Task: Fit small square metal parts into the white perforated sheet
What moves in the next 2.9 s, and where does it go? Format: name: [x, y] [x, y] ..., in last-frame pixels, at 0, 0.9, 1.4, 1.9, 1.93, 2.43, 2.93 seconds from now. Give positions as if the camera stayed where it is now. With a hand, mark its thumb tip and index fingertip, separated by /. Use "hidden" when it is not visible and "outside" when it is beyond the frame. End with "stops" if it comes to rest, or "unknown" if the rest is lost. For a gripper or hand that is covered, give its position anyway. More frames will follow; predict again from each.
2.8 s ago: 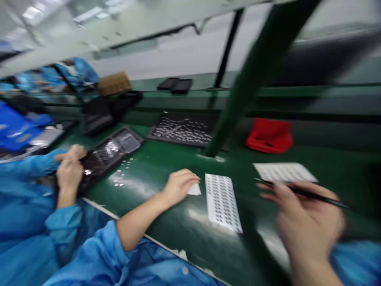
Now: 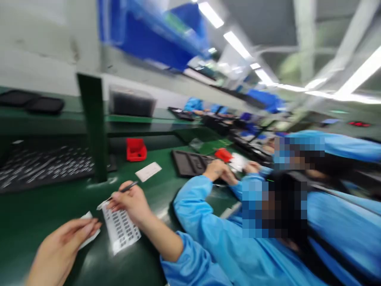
black tweezers: [120, 193] [127, 204] [123, 209] [118, 213] [118, 213] [120, 211] [120, 208]
small black square sticker with white edge: [100, 207] [102, 214] [99, 217] [95, 222] [94, 222] [98, 218] [97, 218]
right hand: [114, 196]/[121, 189] [112, 208]/[125, 202] [109, 211]/[122, 207] [104, 216]/[118, 212] [104, 216]/[118, 212] [106, 213]/[120, 210] [107, 212]/[120, 205]

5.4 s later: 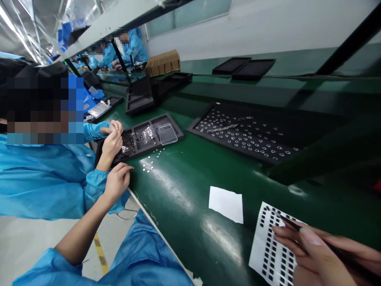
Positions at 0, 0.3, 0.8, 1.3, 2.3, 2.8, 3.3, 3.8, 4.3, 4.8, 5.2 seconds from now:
black tweezers: [333, 249] [334, 251] [359, 256] outside [353, 252] [357, 256] [354, 256] outside outside outside outside
small black square sticker with white edge: [268, 208] [266, 208] [275, 207] [293, 210] [274, 208] [275, 209] [271, 209] [289, 210] [297, 217] [299, 220] [294, 217]
small square metal part: hidden hidden [165, 166] [278, 220] [268, 207] [268, 209] [267, 209] [268, 209] hidden hidden hidden
left hand: [129, 170]/[135, 169] [145, 169]/[144, 170] [162, 165]/[160, 165] [290, 230]/[286, 221] [277, 211]/[275, 214] [277, 212]/[273, 215] [282, 217]/[274, 216] [276, 211]/[278, 211] [281, 214]/[279, 206] [283, 215]/[284, 212] [278, 201]/[268, 194]
right hand: [298, 231]/[321, 238] [295, 225]/[318, 235] [317, 227]/[331, 236] [335, 226]/[363, 245] [301, 222]/[336, 239] [302, 224]/[342, 246] [301, 224]/[341, 248] [328, 228]/outside [350, 236]/outside [352, 241]/outside [346, 238]/outside

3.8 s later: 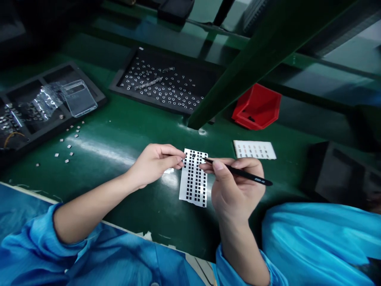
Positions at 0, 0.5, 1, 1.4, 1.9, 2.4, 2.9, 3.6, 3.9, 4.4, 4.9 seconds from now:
black tweezers: [238, 172] [242, 173] [241, 172] [237, 171] [234, 171] [228, 170] [227, 170] [221, 169] [220, 168] [217, 165] [218, 165]
small black square sticker with white edge: [195, 156] [199, 159] [200, 161] [198, 160] [194, 160] [192, 158] [190, 157] [186, 156] stops
left hand: [188, 159]/[189, 158] [190, 161]/[189, 155] [191, 163]/[192, 160] [188, 152]/[182, 147] [187, 151]/[179, 149] [186, 152]/[182, 146] [185, 155]/[183, 151] [183, 150]/[184, 151] stops
right hand: [214, 160]/[234, 167] [223, 162]/[239, 169] [224, 165]/[238, 170] [221, 164]/[235, 168] [217, 162]/[232, 168] [209, 161]/[226, 166] [208, 161]/[227, 166] [202, 159]/[220, 165] [202, 160]/[219, 164] [202, 158]/[217, 158] [202, 157]/[221, 158]

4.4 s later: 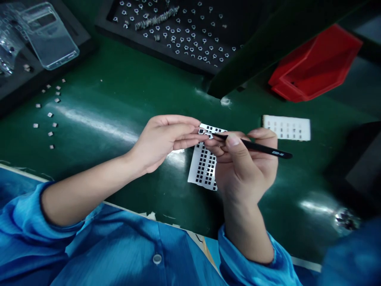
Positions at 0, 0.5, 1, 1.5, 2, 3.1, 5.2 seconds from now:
black tweezers: [250, 145] [253, 145] [254, 146] [255, 146] [255, 146] [255, 146] [304, 145]
left hand: [198, 123]/[201, 125] [200, 124]/[201, 126] [198, 125]/[202, 127] [198, 126]/[203, 128] [199, 125]/[202, 127] [208, 136]/[204, 131] outside
right hand: [229, 135]/[251, 135] [231, 134]/[257, 135] [230, 134]/[259, 139] [228, 134]/[257, 139] [227, 136]/[256, 139] [226, 136]/[253, 141] [293, 127]/[286, 129]

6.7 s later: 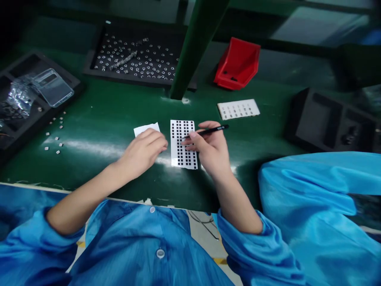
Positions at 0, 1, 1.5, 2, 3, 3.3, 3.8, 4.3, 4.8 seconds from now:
black tweezers: [206, 132] [196, 132] [195, 132] [195, 132] [199, 132] [198, 116] [182, 119] [190, 116] [188, 120]
small black square sticker with white edge: hidden hidden hidden hidden hidden [170, 132] [157, 135] [161, 130] [157, 128]
small square metal part: hidden hidden hidden hidden hidden hidden [159, 137] [159, 130] [157, 128]
left hand: [163, 148]/[165, 150] [168, 157]/[172, 155] [167, 156]/[171, 154] [167, 156]/[171, 155] [169, 153]/[172, 155] [164, 137]/[166, 139] [161, 135]/[163, 134] [162, 127]/[162, 132] [159, 123]/[162, 129]
right hand: [187, 134]/[200, 129] [180, 133]/[193, 131] [181, 133]/[193, 131] [180, 133]/[192, 131] [185, 132]/[198, 130] [181, 122]/[195, 113] [168, 124]/[182, 118] [175, 119]/[190, 114] [172, 121]/[188, 118]

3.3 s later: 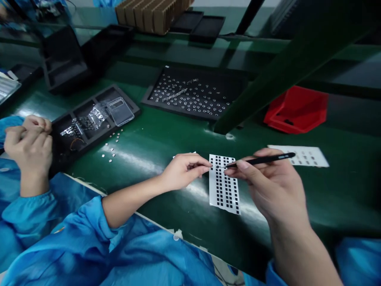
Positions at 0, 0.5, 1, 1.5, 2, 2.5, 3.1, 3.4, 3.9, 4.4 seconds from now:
black tweezers: [260, 160] [238, 158] [250, 158] [247, 162] [248, 163] [258, 163] [269, 167] [260, 165] [247, 164] [241, 162]
small black square sticker with white edge: [221, 168] [206, 167] [211, 162] [207, 160] [207, 160] [215, 158] [218, 161] [215, 161] [208, 160] [206, 161]
small square metal part: hidden [206, 168] [209, 162] [207, 160] [207, 160] hidden hidden hidden [208, 161] [207, 161]
left hand: [212, 170]/[212, 171] [209, 167]/[211, 167] [214, 161]/[211, 165] [212, 157]/[211, 161] [211, 156]/[211, 161] [210, 160]/[204, 158] [205, 158]/[209, 150] [212, 158]/[202, 153] [207, 155]/[206, 153] [203, 156]/[205, 154]
right hand: [239, 163]/[254, 155] [223, 160]/[236, 156] [231, 157]/[247, 154] [228, 159]/[245, 158] [226, 159]/[246, 160] [237, 157]/[257, 160] [244, 162]/[266, 164] [237, 160]/[258, 163] [227, 159]/[246, 161] [223, 158]/[241, 160]

